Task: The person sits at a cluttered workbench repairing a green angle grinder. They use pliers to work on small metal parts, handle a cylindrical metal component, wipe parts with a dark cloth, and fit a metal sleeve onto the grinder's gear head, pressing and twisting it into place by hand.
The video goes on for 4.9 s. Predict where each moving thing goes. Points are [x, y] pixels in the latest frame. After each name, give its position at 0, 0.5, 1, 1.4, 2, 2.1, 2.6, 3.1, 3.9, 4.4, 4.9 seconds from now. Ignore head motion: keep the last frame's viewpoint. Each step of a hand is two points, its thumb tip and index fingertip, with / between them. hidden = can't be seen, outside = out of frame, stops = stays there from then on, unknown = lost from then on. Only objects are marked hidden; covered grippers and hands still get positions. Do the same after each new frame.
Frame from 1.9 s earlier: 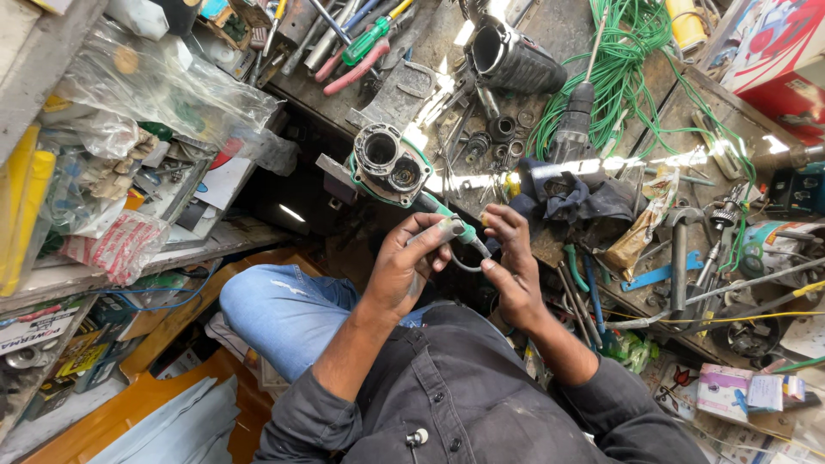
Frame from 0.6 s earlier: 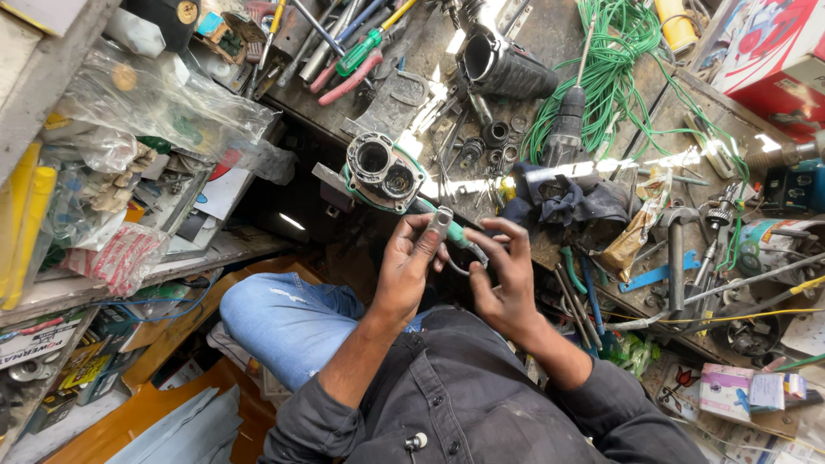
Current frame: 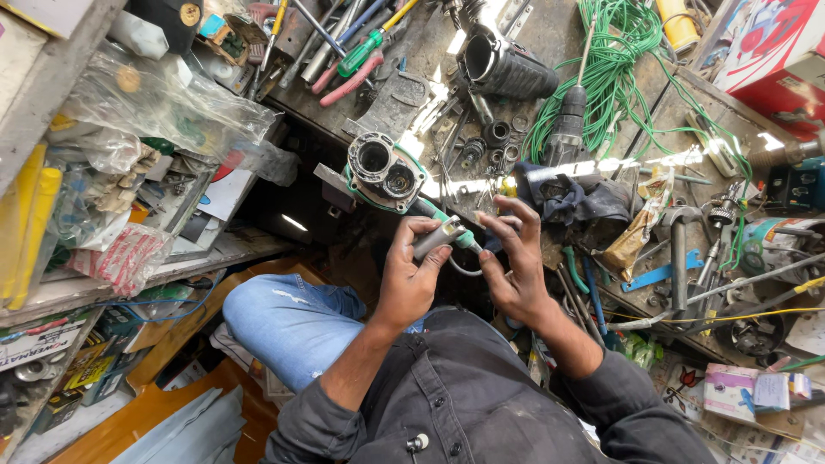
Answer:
silver cylindrical metal sleeve: [438, 238] [442, 231] [446, 243] [446, 244] [444, 245] [442, 244] [437, 242] [386, 248] [378, 257] [378, 257] [403, 258]
gear shaft with bearing: [470, 153] [470, 153] [470, 153] [470, 153] [470, 153] [470, 153] [470, 153] [470, 153] hidden hidden [501, 186]
left hand: [447, 244]/[439, 225] [431, 230]/[442, 223] [451, 254]/[443, 236] [453, 253]/[445, 235] [450, 253]/[443, 233] [449, 252]/[440, 232] [446, 251]/[435, 232] [399, 255]/[384, 240] [391, 265]/[376, 249] [390, 265]/[376, 249] [413, 265]/[402, 248]
right hand: [484, 254]/[481, 216] [465, 257]/[457, 219] [495, 248]/[478, 237] [476, 258]/[476, 237] [468, 250]/[469, 239] [467, 250]/[470, 237] [464, 252]/[457, 236] [504, 210]/[514, 194] [474, 174]/[470, 134] [481, 173]/[480, 137] [519, 174]/[516, 171]

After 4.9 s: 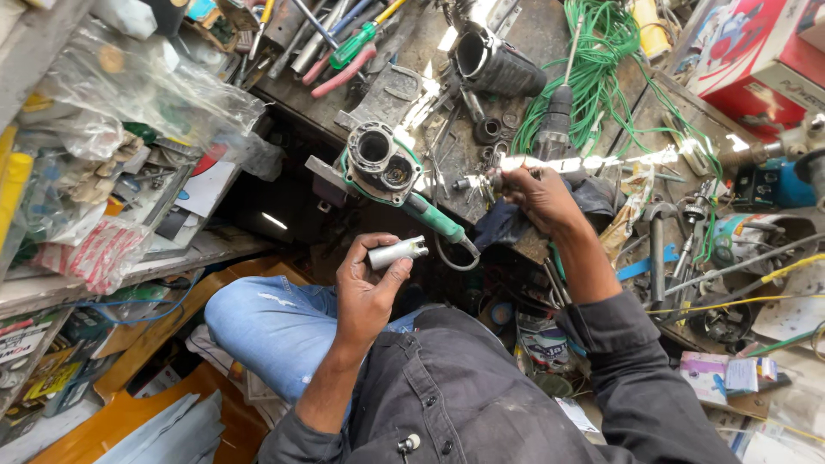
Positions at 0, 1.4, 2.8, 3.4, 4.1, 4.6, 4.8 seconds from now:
silver cylindrical metal sleeve: [397, 253] [458, 240] [458, 221] [416, 216] [428, 227] [423, 223] [415, 231]
gear shaft with bearing: [490, 183] [502, 214] [504, 188] [456, 157] [470, 185] [466, 191] [468, 174]
left hand: [407, 260]/[395, 242] [473, 225]/[468, 231] [486, 212]/[492, 205] [436, 203]/[446, 200] [452, 214]/[456, 217] [445, 210]/[441, 211] [420, 212]/[424, 214]
right hand: [507, 171]/[505, 169] [484, 218]/[497, 183] [513, 203]/[512, 162] [450, 174]/[470, 124] [472, 206]/[478, 155] [459, 210]/[473, 159] [458, 194]/[477, 141]

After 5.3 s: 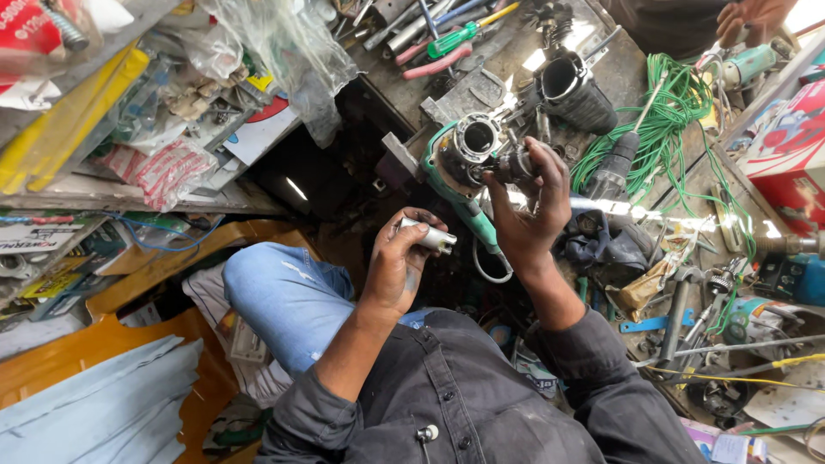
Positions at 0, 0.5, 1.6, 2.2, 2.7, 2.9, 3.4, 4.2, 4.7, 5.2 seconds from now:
silver cylindrical metal sleeve: [427, 236] [423, 233] [426, 236] [412, 219] [404, 207] [399, 183] [417, 143] [424, 138] [433, 139] [423, 140]
gear shaft with bearing: [514, 166] [517, 164] [498, 173] [480, 174] [483, 174] [495, 166] stops
left hand: [419, 227]/[429, 220] [416, 224]/[426, 218] [419, 226]/[429, 221] [407, 211]/[414, 204] [397, 201]/[405, 189] [388, 183]/[400, 163] [412, 143]/[417, 125] [423, 136]/[428, 119] [429, 139]/[437, 124] [422, 138]/[429, 125]
right hand: [491, 172]/[537, 143] [492, 178]/[525, 150] [501, 185]/[512, 183] [497, 185]/[490, 174] [492, 185]/[490, 163] [492, 185]/[499, 163] [472, 186]/[503, 176] [480, 180]/[501, 176] [483, 180]/[503, 176] [476, 187]/[496, 175]

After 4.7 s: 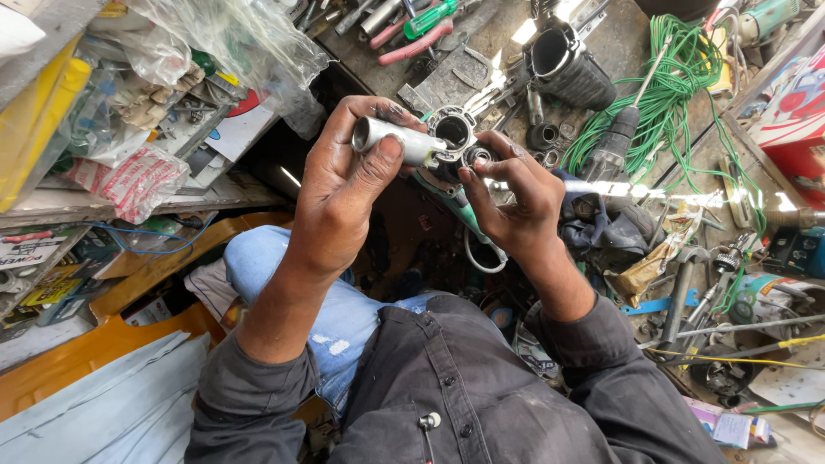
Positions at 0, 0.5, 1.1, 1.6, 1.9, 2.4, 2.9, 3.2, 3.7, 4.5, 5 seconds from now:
silver cylindrical metal sleeve: [396, 140] [383, 140] [434, 114] [459, 120] [464, 125] [465, 126] [474, 125] [472, 124] [466, 128] [453, 126] [447, 130]
left hand: [391, 142]/[401, 122] [384, 141]/[393, 124] [445, 129]/[440, 97] [457, 135]/[451, 95] [458, 138]/[454, 105] [461, 145]/[455, 109] [466, 136]/[468, 101] [466, 139]/[469, 103] [468, 154]/[464, 97] [465, 174]/[432, 99] [460, 183]/[446, 98]
right hand: [464, 173]/[484, 168] [457, 180]/[477, 168] [448, 178]/[480, 179] [444, 175]/[479, 180] [443, 174]/[478, 180] [445, 176]/[477, 178] [446, 181]/[472, 176] [447, 181]/[465, 171] [461, 175]/[476, 168] [463, 163]/[478, 150] [449, 170]/[474, 144]

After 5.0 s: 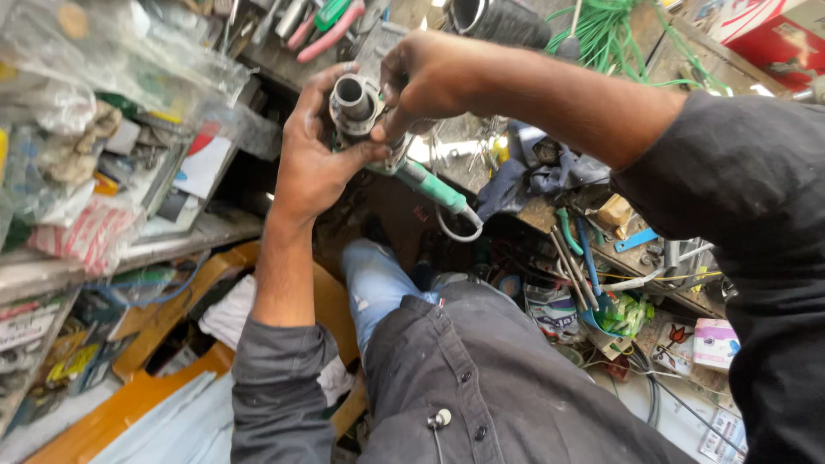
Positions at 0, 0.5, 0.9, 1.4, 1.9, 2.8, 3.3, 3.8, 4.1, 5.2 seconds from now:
dark cloth rag: [535, 170] [535, 170] [535, 170] [525, 171] [602, 164] [572, 148] [570, 142] [570, 142] [570, 142] [558, 161]
thin two-pronged metal clip: hidden hidden hidden hidden hidden hidden hidden [412, 70] [502, 146] hidden
left hand: [393, 150]/[355, 69] [392, 150]/[357, 74] [388, 164]/[341, 61] [347, 165]/[314, 91] [358, 163]/[343, 93] [284, 167]/[258, 128] [294, 176]/[282, 144] [316, 202]/[314, 163] [433, 257]/[441, 210] [519, 144]/[534, 141]
right hand: [380, 140]/[400, 109] [376, 140]/[393, 109] [377, 138]/[394, 103] [523, 175]/[543, 134] [672, 174]/[675, 163] [624, 113]/[630, 123] [438, 87]/[434, 46] [431, 62]/[433, 53] [496, 160]/[495, 163] [579, 163]/[580, 139]

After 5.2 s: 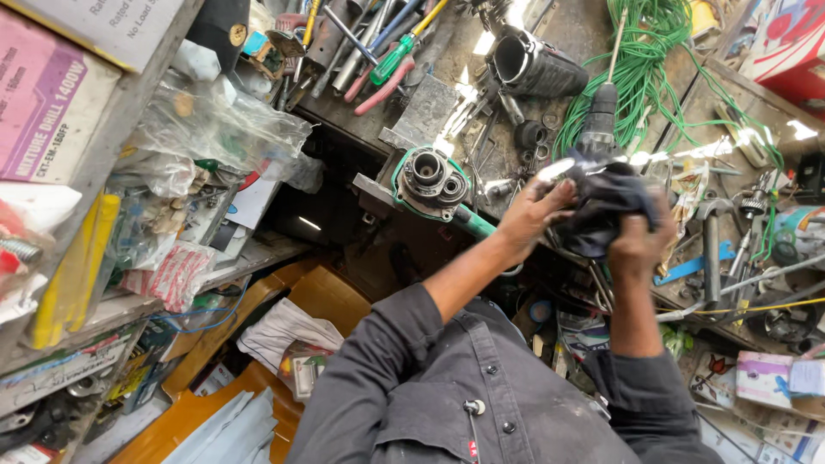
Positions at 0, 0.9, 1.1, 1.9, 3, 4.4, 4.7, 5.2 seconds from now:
dark cloth rag: [603, 206] [648, 206] [582, 191] [613, 191] [617, 204] [622, 214] [630, 204] [573, 217]
thin two-pronged metal clip: hidden hidden hidden hidden [580, 196] [599, 199] [576, 214] [417, 238]
left hand: [562, 186]/[575, 181] [538, 170]/[597, 186] [545, 176]/[598, 188] [583, 221]/[592, 197] [600, 200]/[594, 190] [583, 202]/[582, 196] [561, 214]/[560, 205] [396, 241]/[398, 235]
right hand: [623, 207]/[623, 184] [700, 194]/[668, 176] [584, 199]/[587, 179] [688, 159]/[654, 155] [635, 186]/[613, 197] [637, 201]/[640, 197] [655, 190]/[671, 186] [578, 168]/[597, 158]

